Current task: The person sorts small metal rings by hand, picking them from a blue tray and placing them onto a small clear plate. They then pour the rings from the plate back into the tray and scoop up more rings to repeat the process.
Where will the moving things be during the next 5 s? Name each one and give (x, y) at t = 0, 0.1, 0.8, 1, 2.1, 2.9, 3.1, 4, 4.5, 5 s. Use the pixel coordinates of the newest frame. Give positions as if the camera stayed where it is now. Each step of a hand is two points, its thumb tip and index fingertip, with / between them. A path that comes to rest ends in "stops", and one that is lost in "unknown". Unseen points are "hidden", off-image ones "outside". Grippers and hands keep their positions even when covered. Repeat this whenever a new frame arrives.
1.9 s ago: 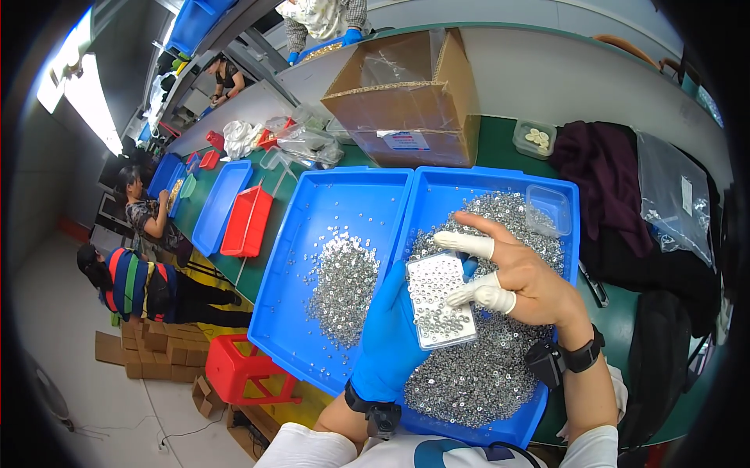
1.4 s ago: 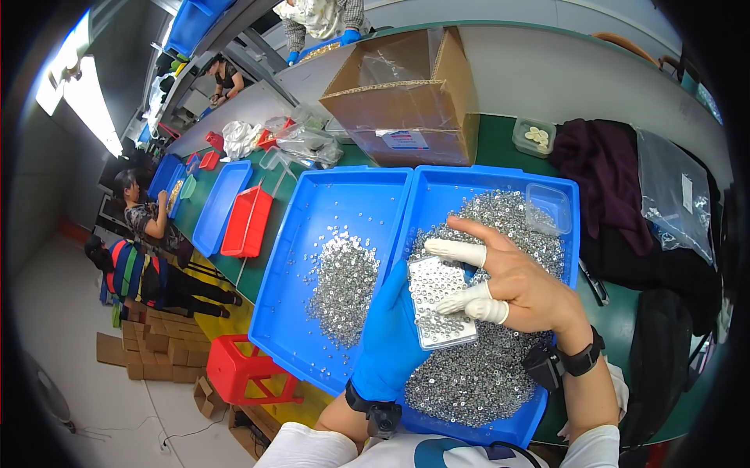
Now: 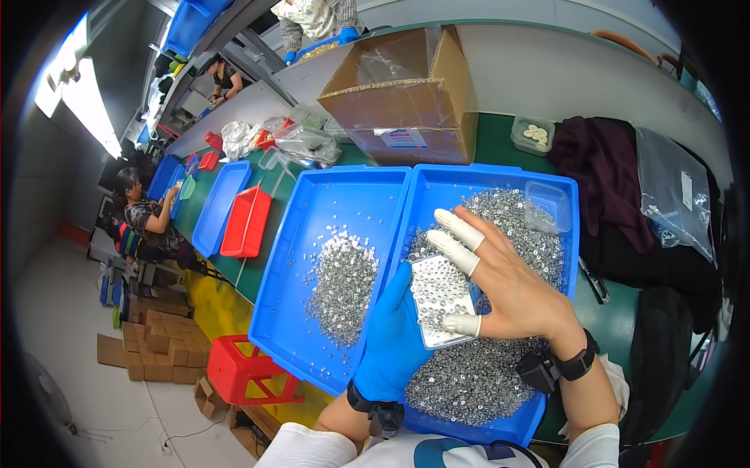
right hand: (449, 323)/(435, 234) (449, 320)/(436, 232) (463, 272)/(451, 216) (463, 273)/(451, 218) (442, 308)/(435, 230) (439, 309)/(432, 234) (446, 294)/(436, 231) (449, 287)/(434, 233) unknown

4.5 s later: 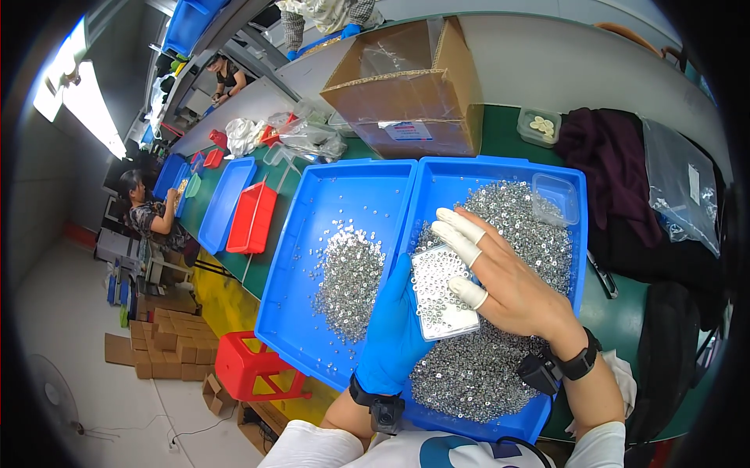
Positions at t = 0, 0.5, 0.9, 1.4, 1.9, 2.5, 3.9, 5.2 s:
small clear plastic plate with white backing: (445, 292) (445, 293) (418, 276) (389, 258) (328, 247) (516, 184) (509, 218) (470, 274)
first batch of small metal rings: (440, 298) (439, 299) (415, 281) (389, 262) hidden hidden hidden hidden
second batch of small metal rings: hidden hidden hidden hidden hidden hidden (453, 267) (435, 290)

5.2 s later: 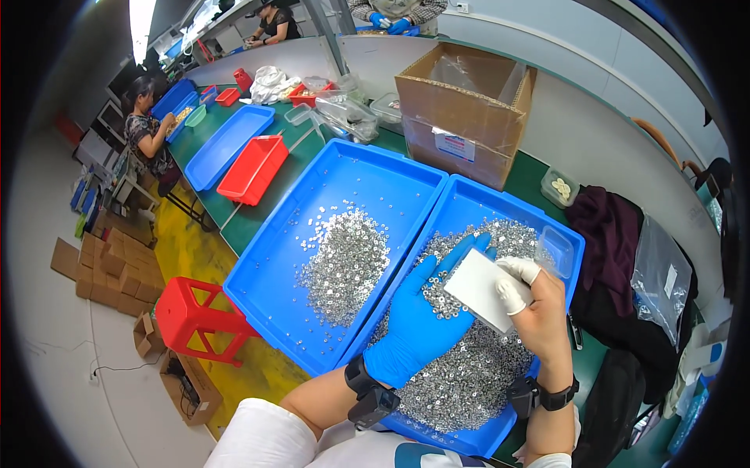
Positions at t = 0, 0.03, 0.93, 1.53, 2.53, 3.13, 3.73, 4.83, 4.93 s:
small clear plastic plate with white backing: (485, 290) (484, 292) (500, 284) (476, 319) (463, 335) (497, 308) (479, 329) (472, 325) (466, 327)
second batch of small metal rings: (441, 296) (439, 296) (457, 307) (465, 287) (459, 295) (455, 307) (459, 303) stops
left hand: (437, 258)/(471, 243) (436, 256)/(473, 240) (445, 271)/(475, 263) (441, 263)/(481, 244) (439, 261)/(480, 243) (444, 268)/(484, 246) (433, 258)/(485, 247) unknown
right hand: (498, 287)/(502, 266) (494, 290)/(499, 268) (506, 300)/(509, 268) (485, 334)/(486, 296) (485, 350)/(466, 326) (503, 327)/(500, 295) (489, 346)/(479, 318) (483, 342)/(475, 314) (481, 346)/(469, 319)

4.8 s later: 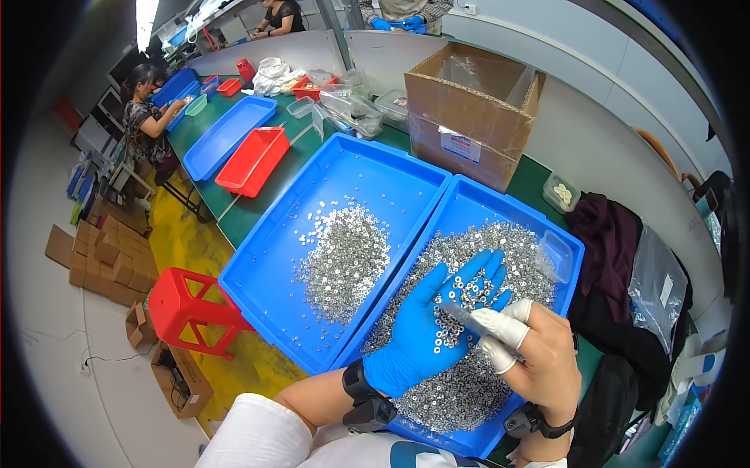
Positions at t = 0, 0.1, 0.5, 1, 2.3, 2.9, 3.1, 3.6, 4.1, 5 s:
small clear plastic plate with white backing: (475, 326) (469, 329) (479, 324) (499, 312) (507, 305) (508, 317) (524, 303) (532, 301) (528, 300) (522, 294)
second batch of small metal rings: (462, 303) (462, 303) (458, 307) (453, 316) hidden (450, 306) (452, 303) (454, 303) (455, 304) hidden
right hand: (485, 344)/(479, 316) (482, 348)/(473, 320) (486, 347)/(480, 319) (503, 335)/(502, 303) (509, 328)/(508, 294) (515, 336)/(515, 302) (526, 325)/(528, 288) (536, 323)/(540, 285) (527, 324)/(535, 285) (524, 314)/(530, 279)

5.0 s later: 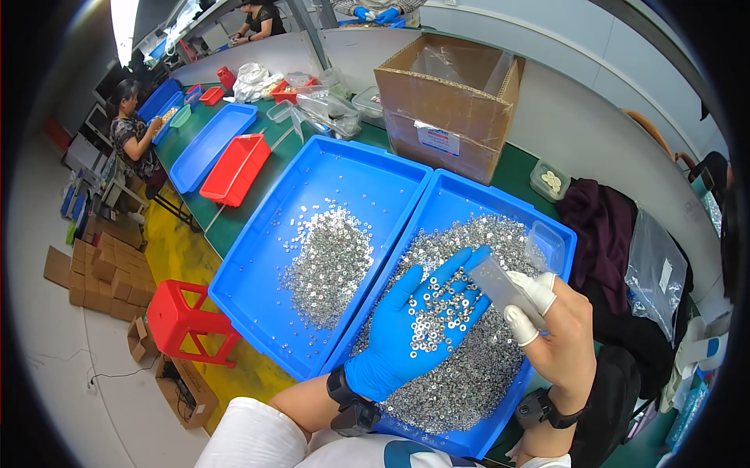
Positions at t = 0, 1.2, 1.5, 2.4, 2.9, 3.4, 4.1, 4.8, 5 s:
small clear plastic plate with white backing: (506, 294) (496, 314) (530, 296) (449, 286) (420, 277) (415, 257) hidden hidden hidden
second batch of small metal rings: hidden (433, 312) (436, 308) (440, 286) hidden hidden hidden hidden hidden
right hand: (509, 314)/(514, 278) (508, 332)/(507, 289) (530, 316)/(535, 268) (445, 309)/(459, 264) (380, 332)/(409, 268) (395, 302)/(426, 250) (533, 240)/(489, 215) (530, 238)/(489, 218) (527, 241)/(489, 221)

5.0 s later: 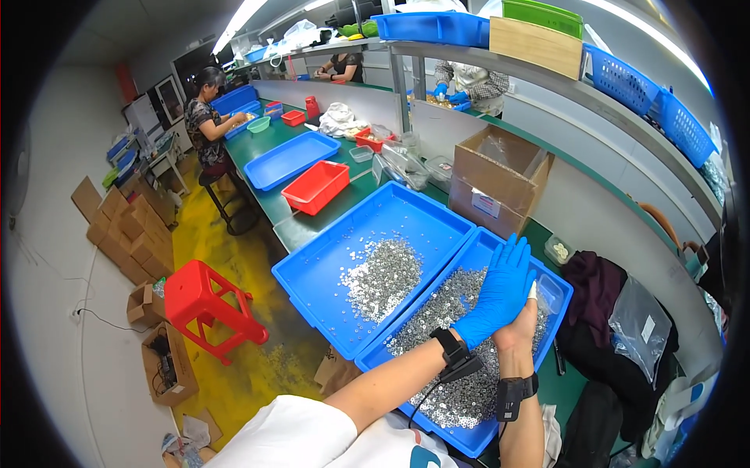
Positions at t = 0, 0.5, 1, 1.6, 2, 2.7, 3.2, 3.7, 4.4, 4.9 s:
second batch of small metal rings: hidden hidden hidden hidden (489, 305) (485, 304) (482, 304) (484, 321) (486, 317) (482, 315)
left hand: (530, 272)/(524, 244) (525, 287)/(517, 267) (525, 295)/(515, 275) (520, 295)/(515, 271) (479, 260)/(480, 248) (472, 275)/(491, 279) (471, 273)/(495, 277) (473, 284)/(497, 286) (474, 282)/(500, 283) (483, 284)/(498, 282)
right hand: (535, 279)/(511, 264) (528, 293)/(505, 280) (519, 299)/(496, 286) (510, 300)/(495, 286) (509, 298)/(496, 282) (509, 296)/(495, 284) (509, 304)/(510, 279) (473, 343)/(487, 291) (483, 337)/(496, 291) unknown

